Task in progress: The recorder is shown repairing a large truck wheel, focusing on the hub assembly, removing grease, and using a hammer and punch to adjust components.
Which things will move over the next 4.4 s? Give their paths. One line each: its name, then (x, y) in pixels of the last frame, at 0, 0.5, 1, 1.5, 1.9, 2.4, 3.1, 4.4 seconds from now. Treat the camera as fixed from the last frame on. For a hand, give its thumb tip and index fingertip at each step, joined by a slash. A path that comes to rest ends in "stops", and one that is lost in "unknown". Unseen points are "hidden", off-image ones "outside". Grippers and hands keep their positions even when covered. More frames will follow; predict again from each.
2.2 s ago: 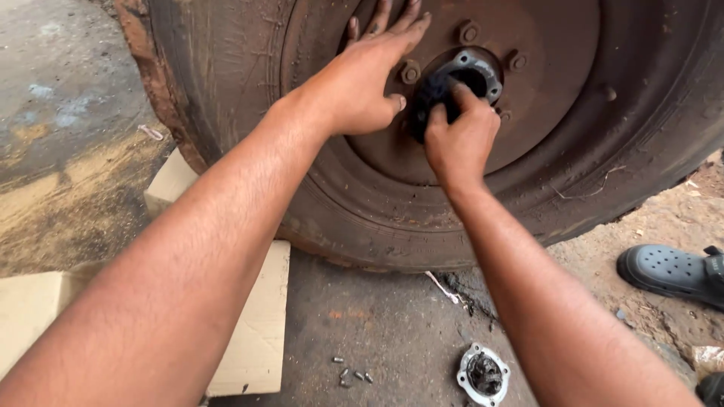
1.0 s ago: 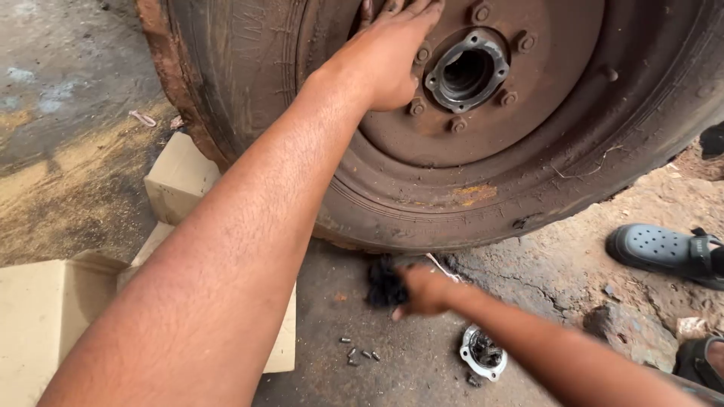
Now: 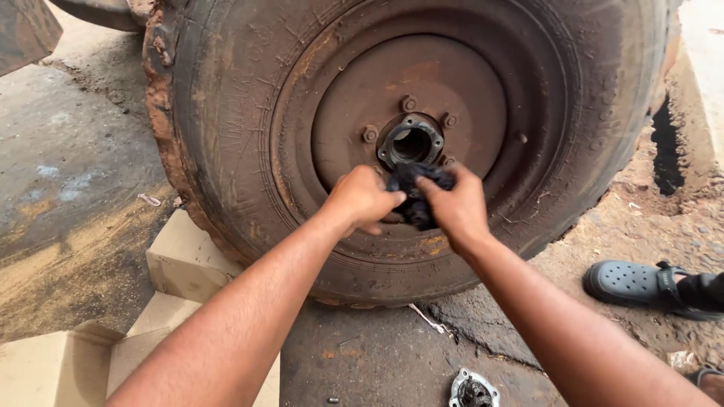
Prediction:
dark blue greasy rag: (419, 192) (402, 223) (384, 223) (392, 140) (393, 154) (460, 182) (428, 251) (395, 199)
left hand: (398, 201)/(383, 198) (394, 216)/(382, 212) (382, 198)/(386, 210) (354, 130)/(364, 108) (352, 118)/(361, 91) (346, 137)/(359, 105) (348, 140)/(363, 108) (354, 140)/(364, 111)
right hand: (419, 181)/(423, 174) (400, 210)/(402, 196) (378, 228)/(389, 199) (410, 151)/(416, 145) (400, 147)/(399, 142) (475, 155)/(446, 167) (415, 229)/(422, 226) (395, 176)/(400, 151)

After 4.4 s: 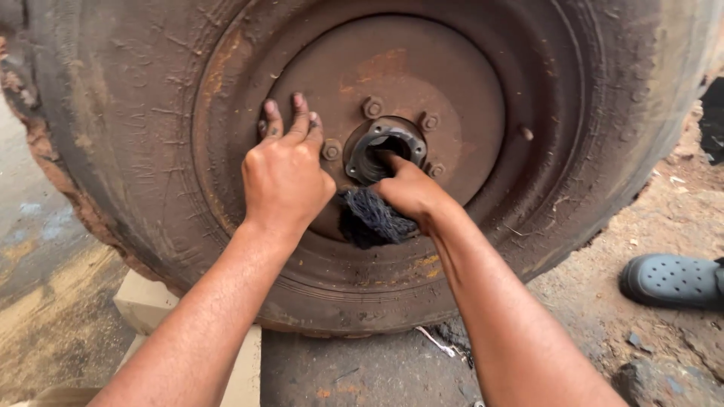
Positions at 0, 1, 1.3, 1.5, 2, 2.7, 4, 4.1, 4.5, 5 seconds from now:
dark blue greasy rag: (374, 218) (425, 251) (362, 254) (289, 295) (258, 293) (251, 289) (249, 291) (247, 284) (257, 288) (251, 286)
left hand: (304, 156)/(314, 117) (313, 180)/(307, 113) (389, 279)/(362, 220) (317, 276)/(320, 258) (281, 279)/(287, 267) (266, 274)/(282, 255) (264, 276)/(275, 257) (265, 269)/(275, 258) (275, 274)/(285, 253) (266, 268)/(271, 257)
right hand: (369, 193)/(377, 154) (438, 231)/(437, 164) (412, 244)/(413, 171) (478, 191)/(441, 209) (489, 302)/(477, 304) (541, 279)/(522, 273) (541, 295)/(528, 270) (532, 318)/(512, 299) outside (452, 385)/outside

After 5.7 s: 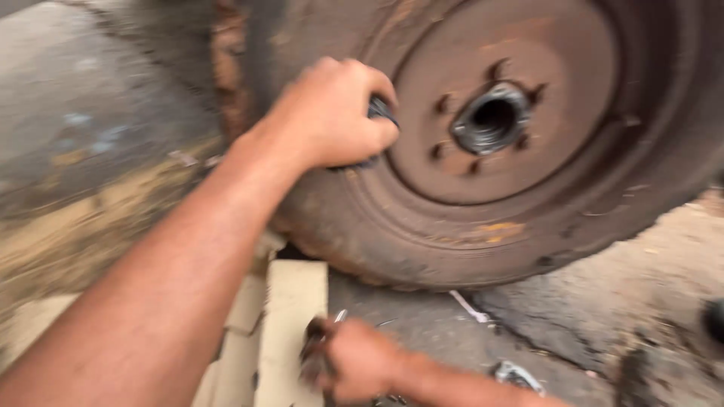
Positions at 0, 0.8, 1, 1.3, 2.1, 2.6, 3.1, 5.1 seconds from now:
dark blue greasy rag: (373, 124) (368, 81) (365, 93) (362, 92) (355, 93) (366, 97) stops
left hand: (382, 126)/(387, 101) (371, 82)/(377, 63) (369, 65)/(375, 51) (365, 64)/(372, 51) (355, 60)/(372, 52) (362, 71)/(379, 58) (358, 65)/(376, 58) (373, 49)/(361, 52)
right hand: (318, 384)/(314, 357) (481, 167)/(492, 168) (473, 166)/(483, 165) (471, 157)/(469, 155) (470, 132)/(480, 142) (471, 135)/(487, 139) (474, 121)/(469, 124) (438, 208)/(460, 176)

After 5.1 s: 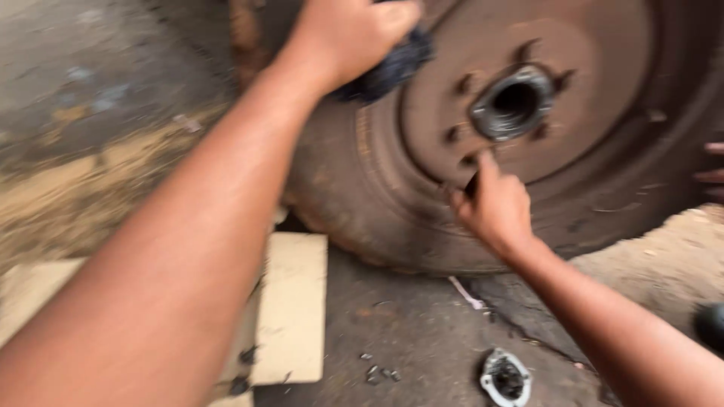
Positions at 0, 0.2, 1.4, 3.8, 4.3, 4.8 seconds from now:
dark blue greasy rag: (387, 66) (380, 57) (372, 60) hidden (463, 53) (451, 61)
left hand: (403, 19)/(391, 22) (394, 5)/(406, 5) (371, 32)/(390, 23) unknown
right hand: (449, 187)/(473, 157) (473, 153)/(515, 104) (480, 99)/(493, 111) (295, 321)/(287, 314) (300, 341)/(292, 327) (505, 128)/(502, 104)

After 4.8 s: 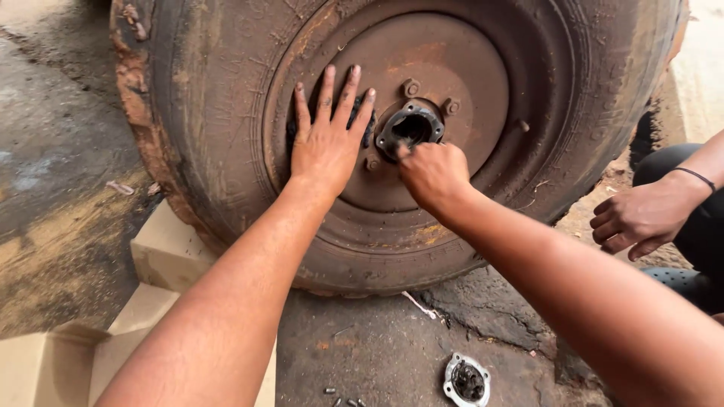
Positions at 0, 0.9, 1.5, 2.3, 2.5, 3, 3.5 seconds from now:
dark blue greasy rag: (353, 122) (331, 130) (329, 131) (330, 121) (354, 110) (344, 125) (348, 126)
left hand: (344, 133)/(373, 90) (332, 139)/(368, 93) (337, 135)/(368, 91) (328, 134)/(367, 89) (329, 126)/(368, 98) (310, 130)/(354, 106) (313, 133)/(357, 107)
right hand: (412, 167)/(406, 147) (420, 173)/(440, 145) (420, 157)/(411, 133) (406, 187)/(396, 170) (356, 236)/(336, 227) (254, 367)/(234, 344) (299, 339)/(269, 329)

